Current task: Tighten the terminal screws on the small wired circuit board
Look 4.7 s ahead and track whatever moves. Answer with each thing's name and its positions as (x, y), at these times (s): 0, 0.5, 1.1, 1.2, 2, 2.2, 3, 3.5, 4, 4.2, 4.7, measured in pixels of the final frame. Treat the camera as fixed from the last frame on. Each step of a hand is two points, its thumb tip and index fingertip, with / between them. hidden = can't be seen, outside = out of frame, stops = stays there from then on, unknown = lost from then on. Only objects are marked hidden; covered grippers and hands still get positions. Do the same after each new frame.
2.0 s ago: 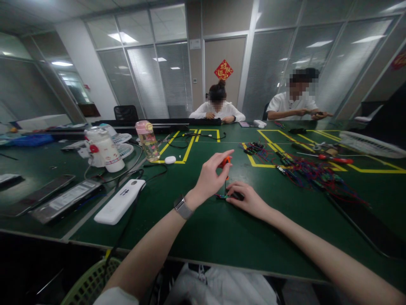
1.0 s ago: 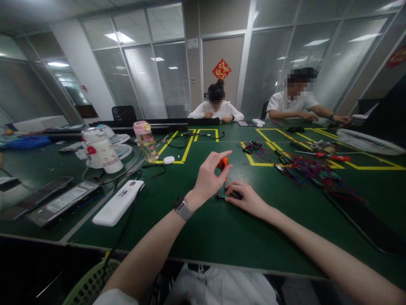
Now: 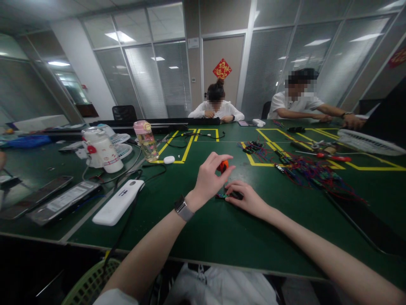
left hand: (233, 167)/(232, 160) (234, 167)/(235, 157) (233, 167)/(237, 156) (238, 170)/(236, 162) (229, 164)/(232, 156) (228, 164)/(231, 153) (228, 161)/(230, 158) (224, 158)/(227, 152) (224, 160)/(231, 150) (228, 162)/(233, 153) (230, 163)/(235, 154)

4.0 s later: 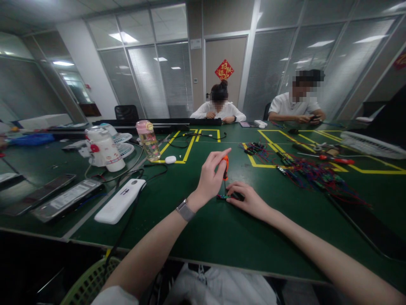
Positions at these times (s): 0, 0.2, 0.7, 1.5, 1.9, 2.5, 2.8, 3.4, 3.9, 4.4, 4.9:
left hand: (226, 160)/(233, 151) (230, 163)/(235, 154) (232, 164)/(237, 155) (227, 163)/(234, 151) (231, 163)/(234, 157) (226, 160)/(232, 153) (231, 163)/(233, 153) (233, 166)/(233, 158) (233, 164)/(235, 159) (228, 162)/(232, 153) (231, 164)/(236, 156)

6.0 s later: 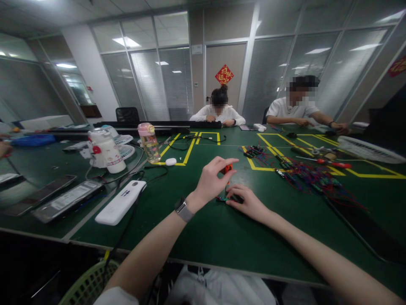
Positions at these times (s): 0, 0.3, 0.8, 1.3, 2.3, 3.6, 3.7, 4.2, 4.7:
left hand: (235, 171)/(238, 161) (226, 165)/(233, 153) (230, 168)/(237, 155) (227, 167)/(232, 154) (230, 167)/(236, 156) (230, 169)/(234, 156) (230, 169)/(232, 157) stops

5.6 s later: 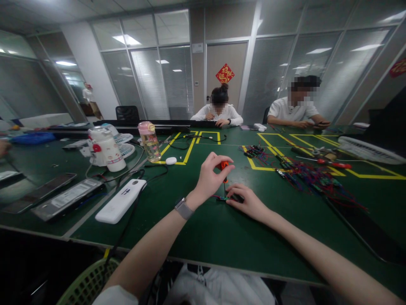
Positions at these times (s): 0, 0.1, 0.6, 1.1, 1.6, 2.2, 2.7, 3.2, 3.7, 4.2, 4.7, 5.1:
left hand: (232, 166)/(233, 164) (231, 166)/(235, 161) (233, 167)/(237, 159) (230, 164)/(235, 162) (234, 169)/(236, 164) (226, 163)/(235, 154) (227, 163)/(234, 154) (228, 164)/(236, 157) (230, 165)/(234, 159) (229, 164)/(234, 160) (232, 166)/(238, 160) (230, 165)/(234, 161)
right hand: (227, 202)/(228, 201) (227, 201)/(228, 201) (227, 201)/(228, 201) (227, 201)/(227, 201) (227, 201)/(227, 200) (227, 201)/(224, 198) (227, 201)/(221, 197) (226, 202)/(219, 192) (226, 202)/(219, 194) stops

